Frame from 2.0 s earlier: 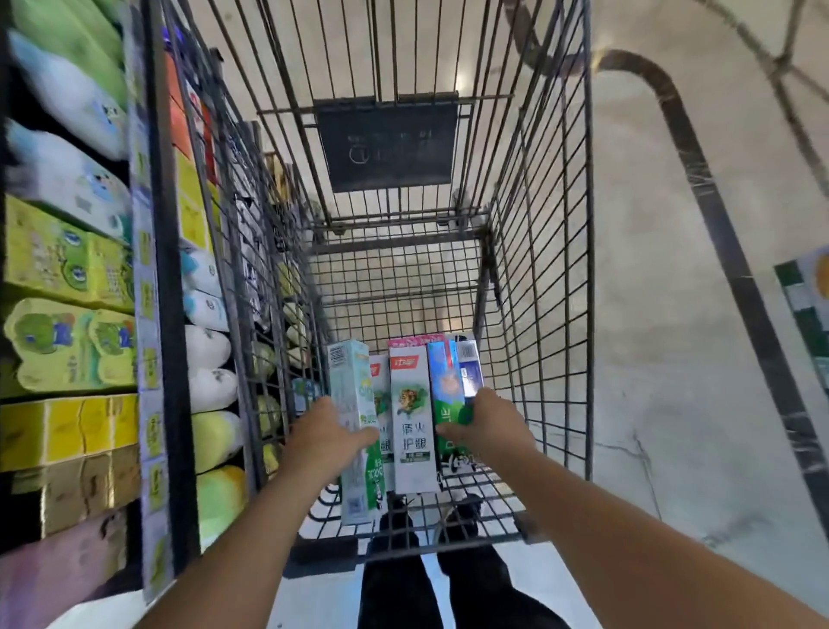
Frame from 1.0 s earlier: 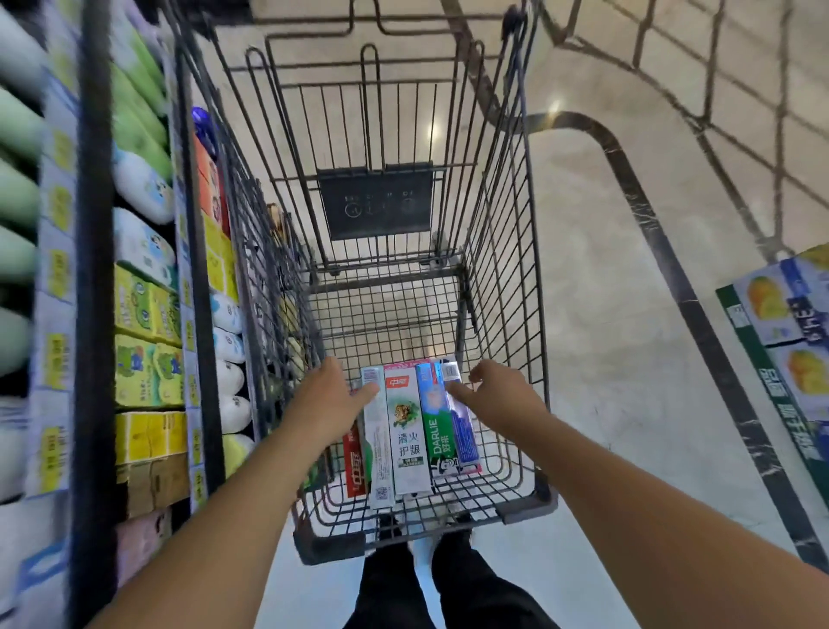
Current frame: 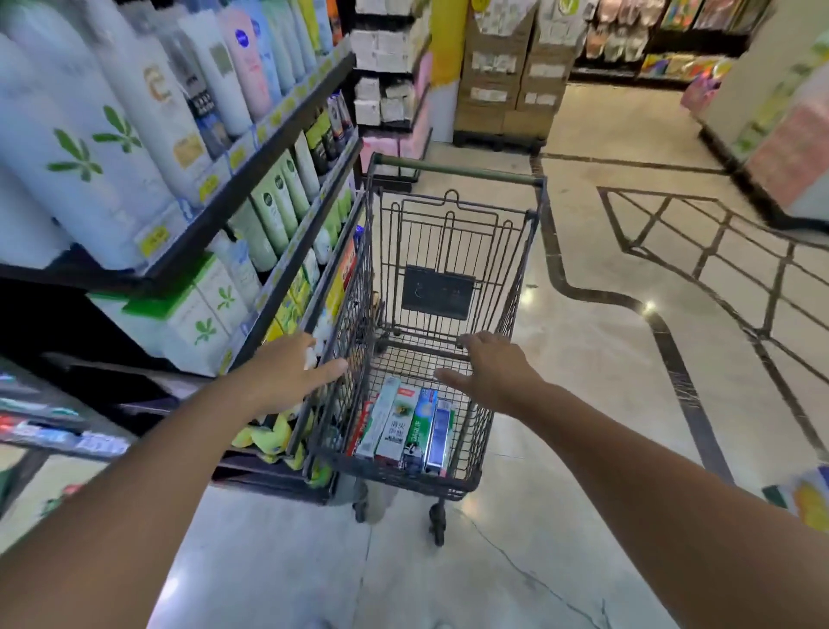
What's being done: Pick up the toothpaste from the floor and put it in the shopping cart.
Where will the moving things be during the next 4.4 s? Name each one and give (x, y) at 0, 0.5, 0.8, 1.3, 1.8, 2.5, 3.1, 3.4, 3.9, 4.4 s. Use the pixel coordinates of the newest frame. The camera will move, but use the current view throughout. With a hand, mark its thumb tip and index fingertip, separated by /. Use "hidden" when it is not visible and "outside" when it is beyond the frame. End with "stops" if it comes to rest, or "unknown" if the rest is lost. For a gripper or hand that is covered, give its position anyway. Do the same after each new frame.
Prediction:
left hand: (348, 363)/(315, 334) outside outside outside outside outside outside outside outside outside
right hand: (435, 369)/(461, 336) (81, 523)/(142, 438) outside outside outside outside outside outside outside outside

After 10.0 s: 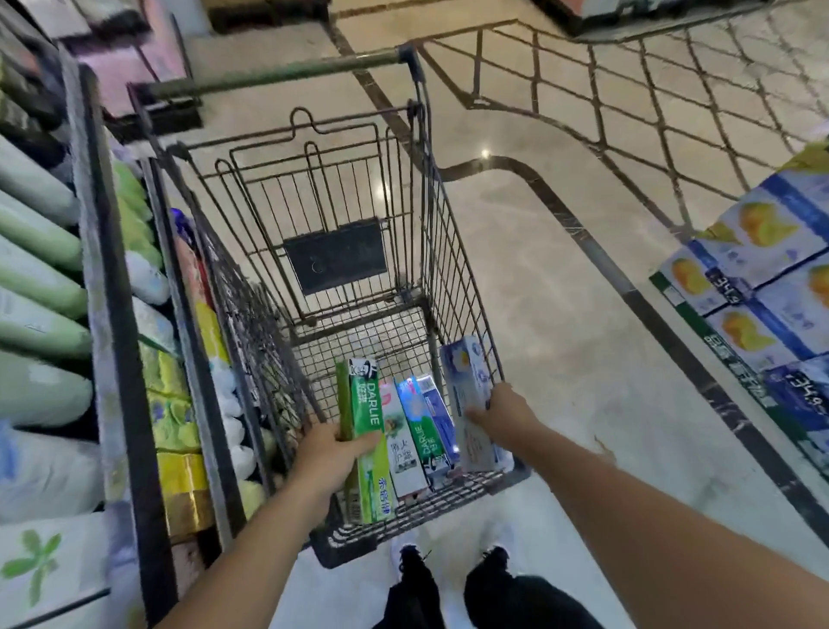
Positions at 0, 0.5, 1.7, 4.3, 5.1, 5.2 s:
green Darlie toothpaste box: (367, 440) (376, 444) (397, 427) hidden hidden hidden
white and lavender toothpaste box: (474, 405) (448, 416) (446, 413) hidden hidden hidden
left hand: (379, 435)/(374, 438) (388, 436)/(379, 440) (391, 419)/(371, 445) unknown
right hand: (468, 409)/(486, 405) (455, 413)/(458, 419) (438, 409)/(452, 399) unknown

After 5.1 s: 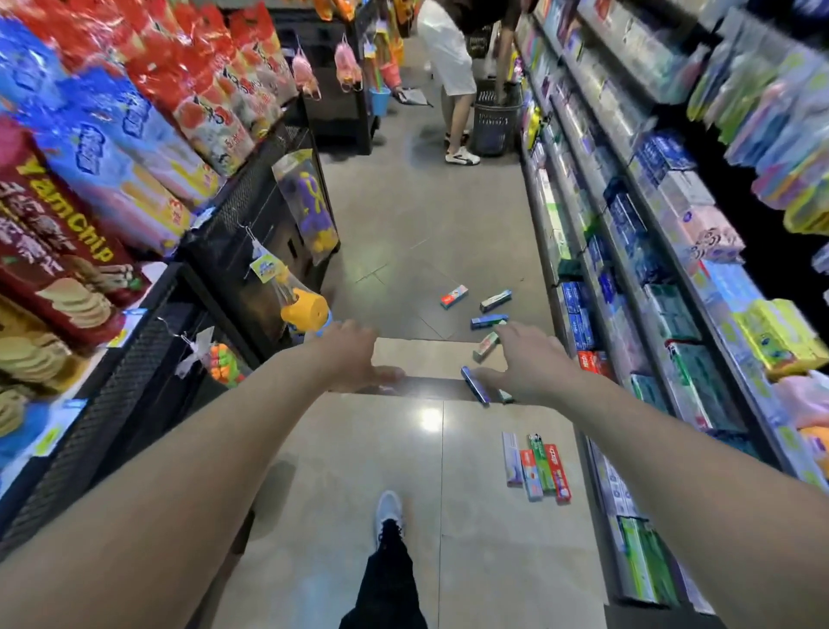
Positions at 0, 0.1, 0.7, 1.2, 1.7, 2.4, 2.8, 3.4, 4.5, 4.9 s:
light blue and orange toothpaste box: (453, 296) (453, 296) (453, 296) (453, 296) (453, 296) (453, 296) (453, 296) (455, 295) (471, 265) (488, 177)
blue Darlie toothpaste box with green top: (488, 320) (488, 320) (488, 320) (488, 320) (488, 320) (488, 320) (488, 320) (490, 320) (497, 283) (519, 196)
left hand: (402, 373)/(371, 337) (395, 340)/(369, 311) (393, 224)/(381, 210) (437, 168)/(426, 161) (463, 157)/(461, 154) (472, 241)/(472, 233) (465, 286)/(471, 277) (460, 294)/(465, 284) (474, 261)/(473, 260) (489, 168)/(491, 169)
right hand: (469, 371)/(495, 348) (456, 340)/(482, 320) (436, 225)/(461, 213) (468, 174)/(490, 165) (487, 161)/(512, 161) (489, 251)/(502, 257) (483, 298)/(495, 304) (482, 315)/(500, 320) (488, 282)/(498, 284) (509, 197)/(520, 197)

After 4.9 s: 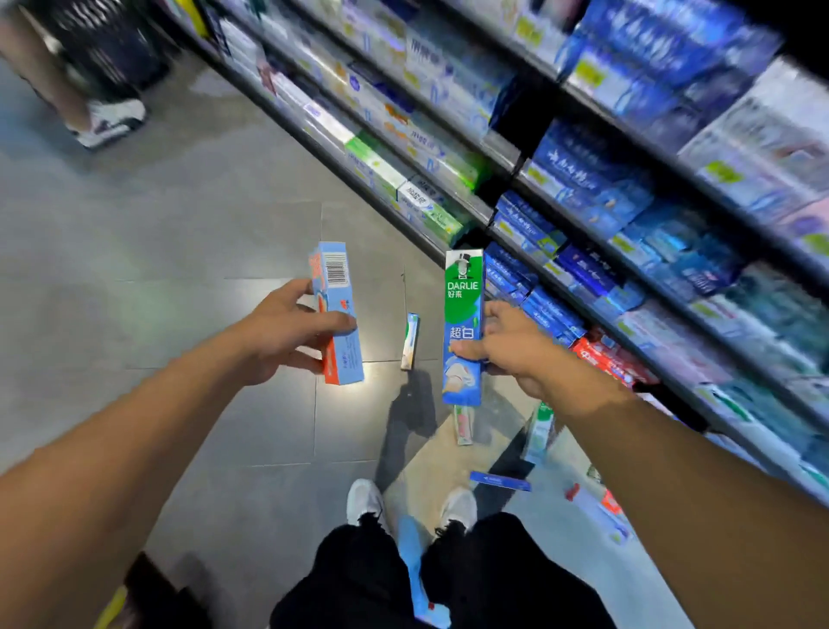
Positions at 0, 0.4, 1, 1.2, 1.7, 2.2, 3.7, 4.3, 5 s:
light blue and orange toothpaste box: (337, 313) (286, 216) (534, 197) outside hidden hidden hidden hidden outside
blue Darlie toothpaste box with green top: (462, 327) (572, 267) outside outside hidden hidden hidden hidden outside
left hand: (353, 331)/(339, 303) (335, 265)/(315, 195) (598, 262)/(551, 161) outside unknown
right hand: (454, 354)/(463, 325) (546, 310)/(558, 267) (794, 452)/(825, 376) outside unknown

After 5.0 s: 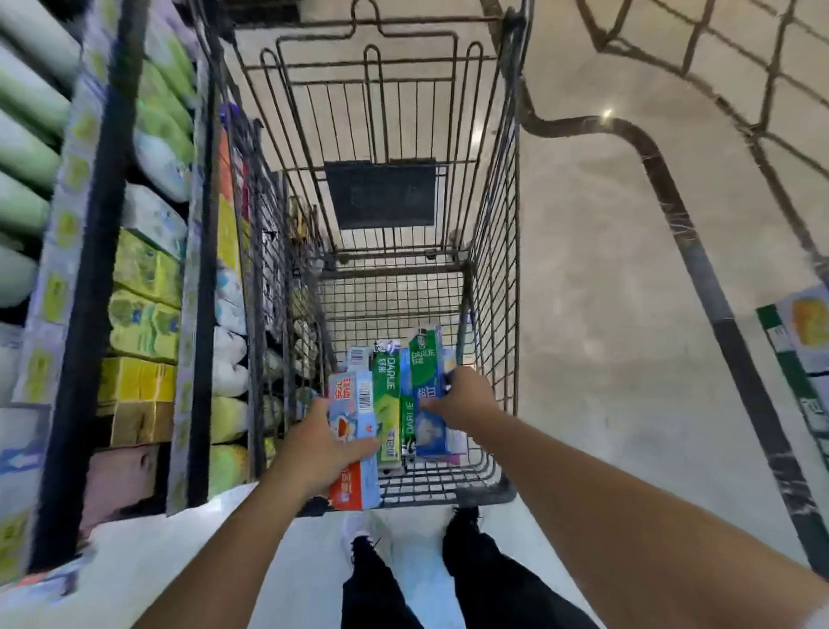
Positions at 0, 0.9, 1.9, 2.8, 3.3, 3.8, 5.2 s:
light blue and orange toothpaste box: (352, 438) (353, 399) (343, 452) hidden hidden hidden hidden
blue Darlie toothpaste box with green top: (429, 393) (412, 400) (418, 464) hidden hidden hidden hidden
left hand: (377, 445)/(349, 419) (378, 404)/(341, 390) (289, 395)/(229, 333) outside unknown
right hand: (420, 405)/(439, 400) (415, 400)/(439, 410) (418, 387)/(449, 283) outside unknown

